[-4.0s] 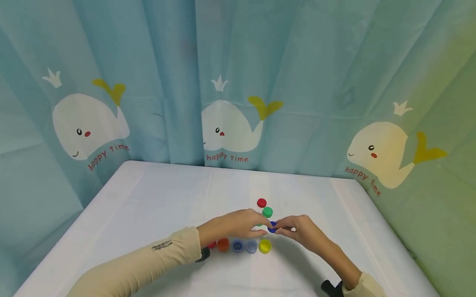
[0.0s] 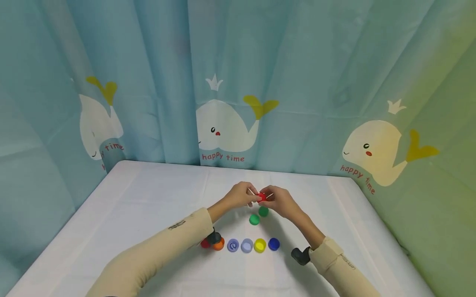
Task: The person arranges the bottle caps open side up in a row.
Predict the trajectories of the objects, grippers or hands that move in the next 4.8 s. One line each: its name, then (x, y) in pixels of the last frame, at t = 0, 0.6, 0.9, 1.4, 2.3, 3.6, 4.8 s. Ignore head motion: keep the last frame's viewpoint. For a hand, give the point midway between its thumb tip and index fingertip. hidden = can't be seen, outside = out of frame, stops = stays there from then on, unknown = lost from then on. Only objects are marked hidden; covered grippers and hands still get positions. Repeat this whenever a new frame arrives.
red bottle cap: (262, 197) (272, 206) (278, 214) (286, 230) (287, 244) stops
left hand: (259, 198) (269, 208) (275, 215) (282, 234) (282, 250) (256, 217) (254, 210)
right hand: (260, 200) (272, 210) (278, 219) (288, 234) (291, 250) (264, 223) (255, 215)

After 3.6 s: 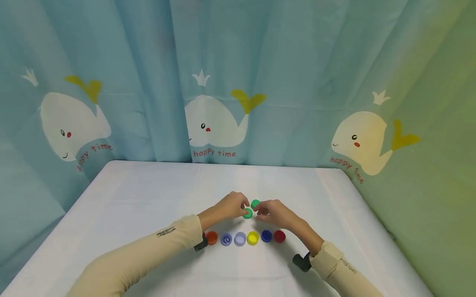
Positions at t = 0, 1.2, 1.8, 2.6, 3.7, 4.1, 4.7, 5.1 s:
green bottle cap: (248, 213) (247, 205) (243, 200) (244, 203) (246, 204) (248, 205) (259, 211) (263, 213)
left hand: (248, 211) (246, 205) (242, 199) (242, 201) (245, 205) (246, 207) (257, 213) (262, 217)
right hand: (256, 217) (247, 210) (246, 203) (247, 209) (248, 210) (250, 211) (260, 217) (266, 218)

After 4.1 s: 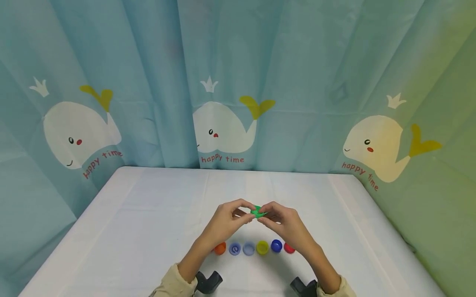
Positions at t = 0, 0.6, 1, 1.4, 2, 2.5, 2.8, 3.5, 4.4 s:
green bottle cap: (257, 213) (269, 219) (273, 221) (279, 221) (283, 225) (289, 229) (294, 232) (300, 236) (301, 244)
left hand: (255, 215) (267, 222) (272, 225) (278, 228) (282, 233) (285, 236) (289, 240) (296, 245) (296, 251)
right hand: (259, 219) (270, 225) (275, 227) (281, 229) (287, 232) (291, 236) (296, 239) (303, 242) (304, 250)

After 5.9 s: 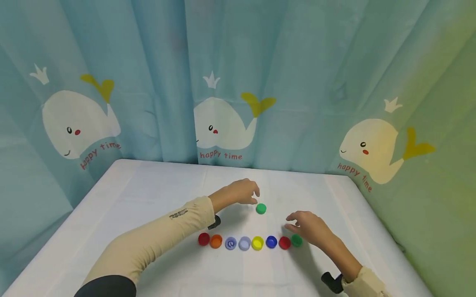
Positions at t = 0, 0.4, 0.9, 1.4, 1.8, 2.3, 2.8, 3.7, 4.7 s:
green bottle cap: (261, 208) (261, 208) (261, 207) (260, 206) (257, 199) (255, 202) (258, 213) (279, 215) (308, 230)
left hand: (258, 202) (257, 205) (259, 210) (259, 206) (258, 199) (255, 202) (256, 212) (278, 221) (301, 234)
right hand: (287, 227) (268, 213) (261, 212) (259, 210) (260, 199) (257, 202) (260, 214) (283, 222) (312, 237)

